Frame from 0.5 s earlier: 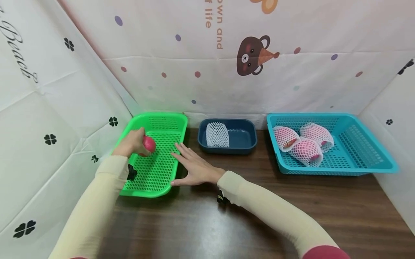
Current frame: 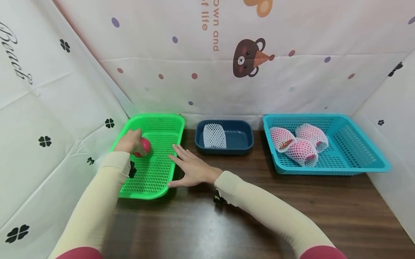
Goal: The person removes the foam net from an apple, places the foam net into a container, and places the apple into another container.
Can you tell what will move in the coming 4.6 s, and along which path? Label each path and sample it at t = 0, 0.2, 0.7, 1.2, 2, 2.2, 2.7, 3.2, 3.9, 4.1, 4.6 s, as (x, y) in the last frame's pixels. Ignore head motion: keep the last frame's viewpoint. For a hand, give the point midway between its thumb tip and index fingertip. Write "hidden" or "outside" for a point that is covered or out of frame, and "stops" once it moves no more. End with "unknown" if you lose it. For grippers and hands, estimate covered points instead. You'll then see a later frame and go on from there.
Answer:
left hand: (142, 148) (141, 149) (139, 153) (141, 154) (142, 150) (144, 142) (157, 122) (179, 114) (208, 116) (216, 116) (228, 116)
right hand: (168, 171) (168, 171) (168, 171) (168, 171) (169, 169) (174, 163) (192, 142) (220, 126) (255, 112) (266, 109) (285, 112)

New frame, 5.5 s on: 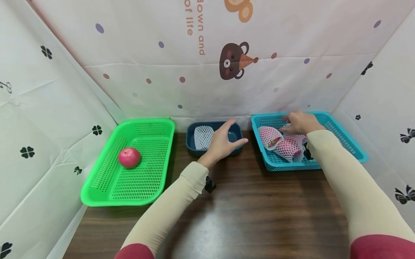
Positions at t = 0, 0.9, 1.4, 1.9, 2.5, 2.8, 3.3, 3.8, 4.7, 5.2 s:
red apple: (294, 132) (294, 132) (296, 131) (299, 133) (301, 133) (301, 133) (302, 133) (303, 134) (306, 127) (304, 123)
white foam net: (295, 135) (295, 135) (292, 130) (295, 132) (298, 132) (298, 132) (299, 132) (300, 133) (303, 127) (301, 123)
left hand: (243, 129) (259, 142) (266, 144) (269, 147) unknown
right hand: (285, 126) (295, 129) (300, 130) (304, 130) (306, 133) (306, 133) (308, 138) (308, 140) (314, 126) (312, 122)

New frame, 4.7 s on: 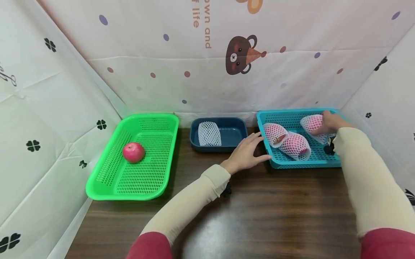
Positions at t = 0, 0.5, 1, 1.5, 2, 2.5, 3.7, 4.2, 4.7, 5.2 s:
red apple: (316, 124) (314, 121) (313, 119) (311, 119) (305, 119) (296, 118) (265, 128) (257, 133) (245, 140) (233, 147)
white foam net: (313, 124) (311, 121) (310, 119) (308, 119) (302, 119) (293, 118) (261, 128) (253, 133) (242, 140) (230, 148)
left hand: (270, 147) (262, 143) unknown
right hand: (323, 123) (320, 120) (320, 120) (315, 120) (309, 119) (299, 119) (267, 127) (259, 133) (247, 140) (234, 147)

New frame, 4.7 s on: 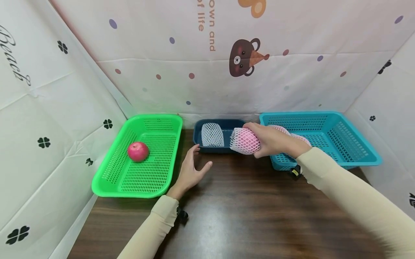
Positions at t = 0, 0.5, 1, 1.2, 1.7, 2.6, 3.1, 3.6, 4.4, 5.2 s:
red apple: (248, 141) (236, 148) (227, 154) (223, 157) (218, 163) (215, 166) (213, 166) (214, 167) (217, 168) (220, 169)
white foam net: (244, 141) (233, 148) (224, 154) (221, 157) (216, 163) (213, 166) (212, 166) (214, 167) (221, 169) (225, 170)
left hand: (206, 154) (202, 153) (201, 154) (201, 154) (199, 156) (198, 157) (197, 158) (199, 161) (207, 168) (215, 167)
right hand: (249, 141) (237, 148) (228, 154) (224, 157) (219, 163) (216, 166) (215, 165) (218, 167) (225, 163) (230, 166)

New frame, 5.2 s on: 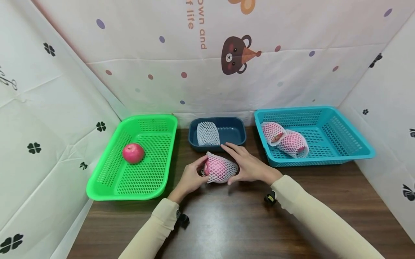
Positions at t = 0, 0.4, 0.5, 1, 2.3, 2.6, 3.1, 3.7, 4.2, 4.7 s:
red apple: (215, 168) (216, 169) (216, 169) (214, 168) (213, 168) (212, 168) (210, 167) (204, 168) (201, 169) (201, 169)
white foam net: (220, 169) (222, 169) (223, 169) (222, 169) (222, 168) (221, 168) (219, 168) (219, 166) (224, 160) (221, 152)
left hand: (211, 166) (213, 167) (213, 167) (214, 167) (211, 168) (211, 168) (209, 168) (209, 167) (206, 169) (204, 171)
right hand: (226, 165) (228, 165) (229, 165) (233, 164) (234, 170) (232, 170) (232, 168) (234, 162) (235, 151) (231, 144)

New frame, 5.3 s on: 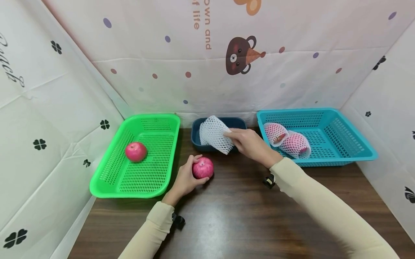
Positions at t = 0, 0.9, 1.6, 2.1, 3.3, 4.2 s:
white foam net: (219, 135) (225, 122) (225, 128) (227, 129) (230, 130) (231, 129)

